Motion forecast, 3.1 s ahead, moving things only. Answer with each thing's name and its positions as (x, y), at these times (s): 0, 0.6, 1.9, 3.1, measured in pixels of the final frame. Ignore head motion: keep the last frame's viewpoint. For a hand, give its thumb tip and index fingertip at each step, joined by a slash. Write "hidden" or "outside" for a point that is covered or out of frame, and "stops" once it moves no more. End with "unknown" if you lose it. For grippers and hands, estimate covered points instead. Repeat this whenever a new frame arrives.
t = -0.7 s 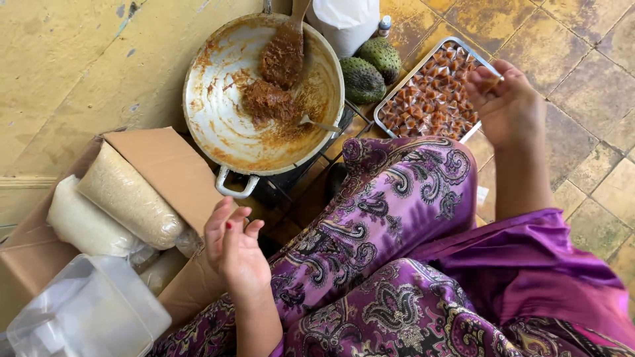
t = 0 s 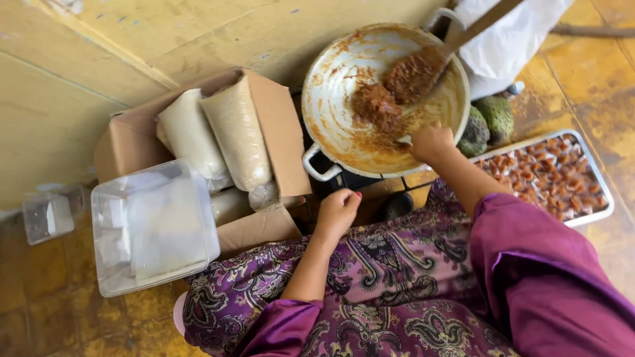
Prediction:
small metal spoon: (408, 145) (372, 120) (366, 137) (365, 138)
left hand: (359, 196)/(360, 197) (321, 181)/(328, 184) stops
right hand: (414, 147)/(421, 145) (399, 134)/(390, 128) (396, 138)/(399, 134) (402, 146)/(385, 135)

